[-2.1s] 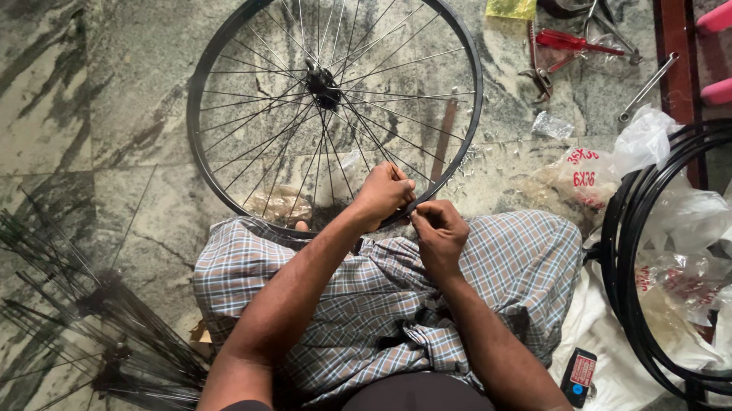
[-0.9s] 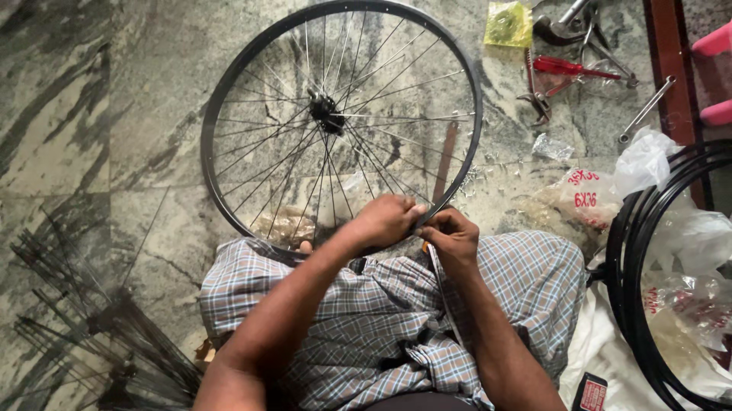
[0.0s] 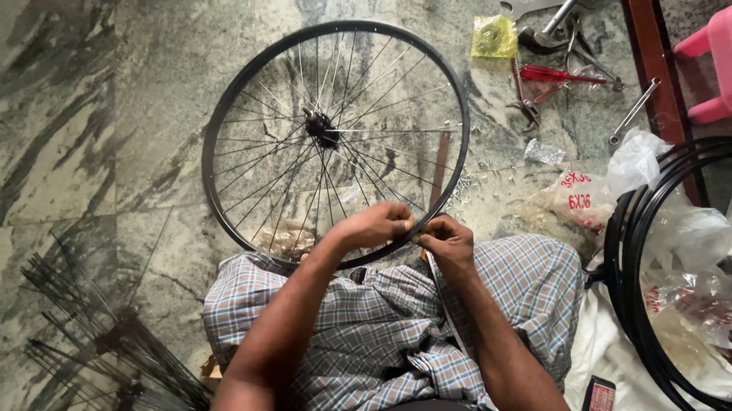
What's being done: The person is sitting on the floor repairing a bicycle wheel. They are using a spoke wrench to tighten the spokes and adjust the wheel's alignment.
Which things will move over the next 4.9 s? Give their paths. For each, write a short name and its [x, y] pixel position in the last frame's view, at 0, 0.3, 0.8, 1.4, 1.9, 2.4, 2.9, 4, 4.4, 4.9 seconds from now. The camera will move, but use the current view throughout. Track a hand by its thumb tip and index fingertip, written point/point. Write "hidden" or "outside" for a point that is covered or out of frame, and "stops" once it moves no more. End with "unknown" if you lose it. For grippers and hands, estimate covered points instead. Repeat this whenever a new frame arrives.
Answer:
left hand: [416, 225]/[412, 232] [417, 223]/[408, 230] [414, 219]/[405, 229] [388, 218]/[385, 207] [384, 226]/[383, 225] [402, 226]/[395, 232] [404, 222]/[397, 237] [413, 227]/[408, 239] [414, 224]/[409, 238] [404, 222]/[403, 235]
right hand: [419, 239]/[423, 234] [419, 238]/[422, 233] [418, 237]/[421, 233] [404, 247]/[406, 247] [447, 221]/[444, 213] [458, 212]/[460, 209] [447, 225]/[446, 218] [418, 244]/[418, 244] [417, 242]/[427, 239] [411, 237]/[420, 235]

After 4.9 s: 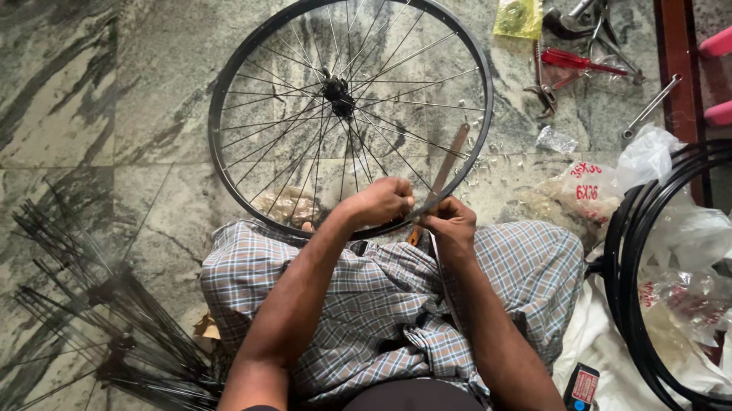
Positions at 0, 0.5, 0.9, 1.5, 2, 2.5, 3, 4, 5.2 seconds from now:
left hand: [414, 200]/[412, 213] [416, 205]/[408, 213] [418, 200]/[407, 212] [415, 203]/[407, 213] [416, 203]/[413, 215] [416, 202]/[411, 211] [400, 209]/[383, 213] [350, 135]/[336, 119] [345, 144]/[346, 142]
right hand: [420, 216]/[429, 214] [418, 220]/[427, 217] [419, 220]/[426, 214] [419, 221]/[425, 215] [418, 219]/[425, 216] [418, 219]/[423, 214] [417, 223]/[420, 221] [406, 208]/[413, 215] [408, 204]/[415, 214]

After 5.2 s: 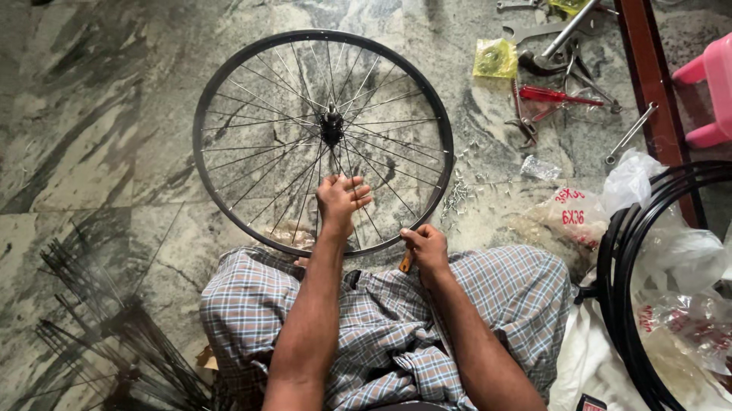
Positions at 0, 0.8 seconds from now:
left hand: [342, 174]/[343, 172] [357, 225]/[353, 225]

